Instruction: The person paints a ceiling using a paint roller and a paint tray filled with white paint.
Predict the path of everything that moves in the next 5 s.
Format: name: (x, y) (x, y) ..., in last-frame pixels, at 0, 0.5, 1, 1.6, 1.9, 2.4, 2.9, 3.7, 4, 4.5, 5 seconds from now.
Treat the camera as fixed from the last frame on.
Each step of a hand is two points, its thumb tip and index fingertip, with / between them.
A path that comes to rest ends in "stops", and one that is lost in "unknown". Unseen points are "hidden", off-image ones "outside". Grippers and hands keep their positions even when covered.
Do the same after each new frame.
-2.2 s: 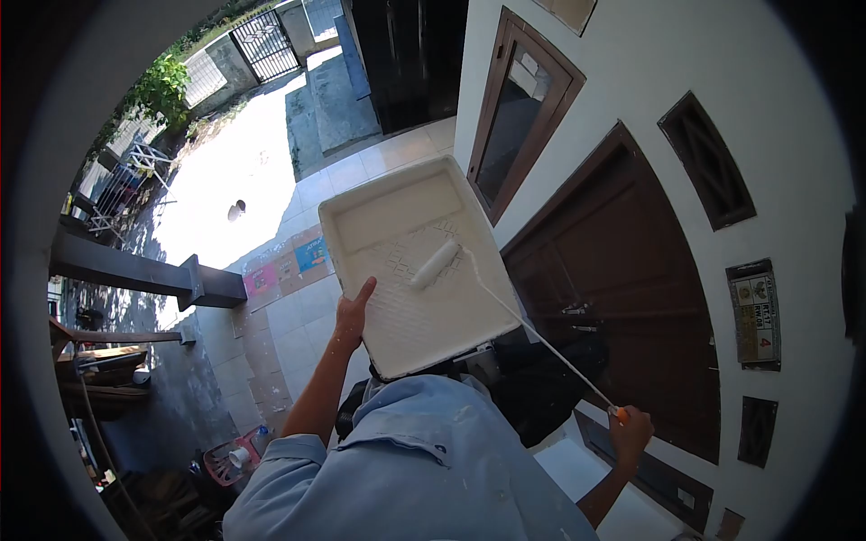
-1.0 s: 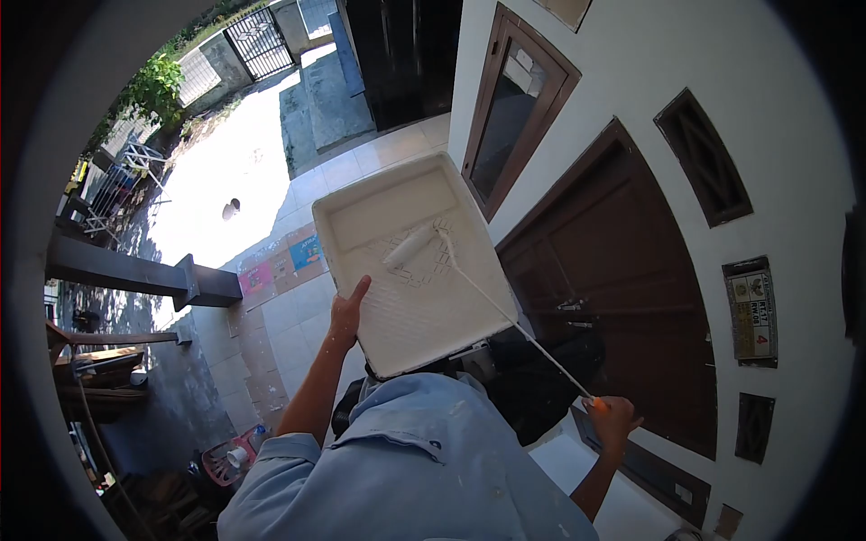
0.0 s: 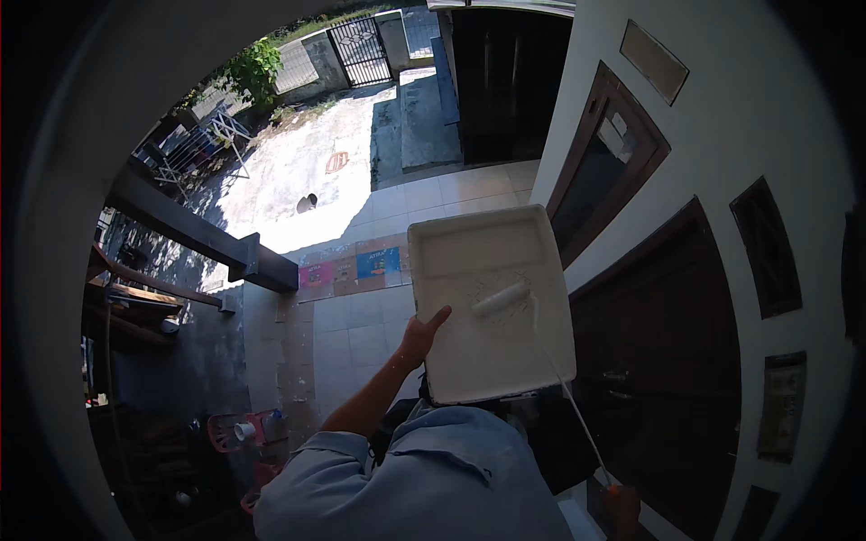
long paint roller with orange handle: (559, 376) (551, 379) (558, 389) (550, 377) (554, 383) (555, 384) (547, 385) (550, 392) (548, 386) (555, 394) (554, 384)
right hand: (599, 489)/(607, 498) (590, 487)/(598, 498) (600, 500)/(610, 510) (591, 505)/(594, 514) (602, 497)/(609, 507) (606, 495)/(612, 507) (597, 502)/(606, 515) (597, 504)/(605, 507) (599, 499)/(602, 506) (594, 499)/(596, 507) (592, 505)/(608, 493)

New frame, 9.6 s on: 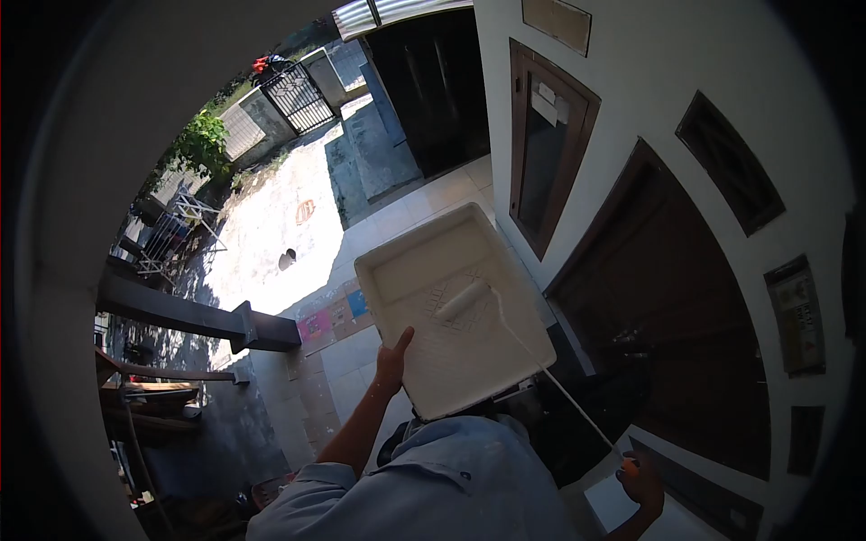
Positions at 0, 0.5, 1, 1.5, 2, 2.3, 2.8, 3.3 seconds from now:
right hand: (621, 476)/(631, 457) (628, 477)/(643, 457) (628, 481)/(637, 471) (619, 480)/(628, 483) (627, 497)/(627, 503) (640, 488)/(633, 500) (641, 481)/(635, 494) (637, 481)/(631, 492)

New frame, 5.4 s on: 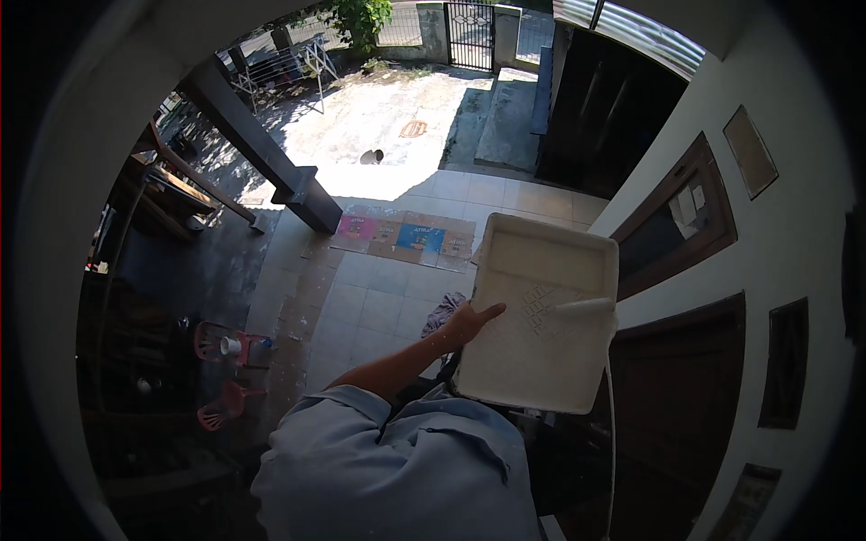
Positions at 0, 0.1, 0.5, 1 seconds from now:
long paint roller with orange handle: hidden hidden (639, 380) (659, 350)

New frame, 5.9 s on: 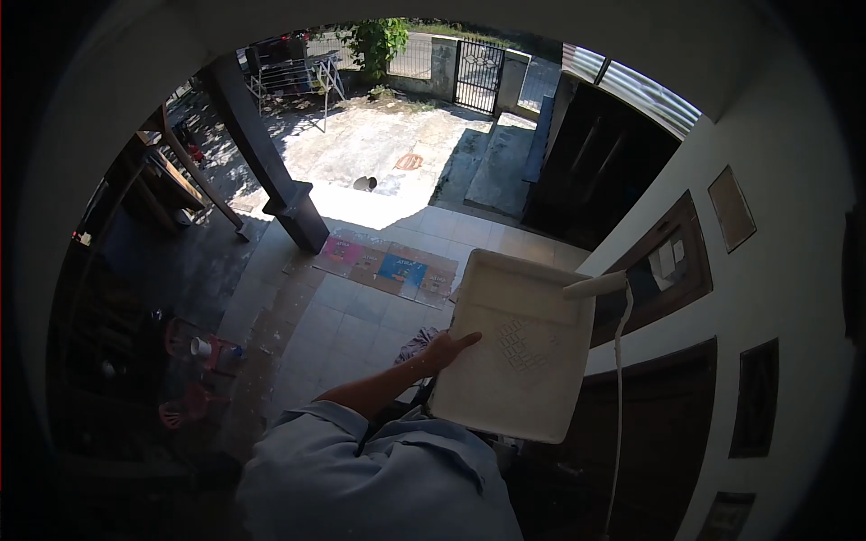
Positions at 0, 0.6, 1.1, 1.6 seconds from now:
long paint roller with orange handle: (620, 392) (658, 354) (700, 309) (713, 302)
right hand: (602, 539)/(597, 539) (594, 514)/(580, 513) (608, 486)/(591, 484) (618, 477)/(603, 467)

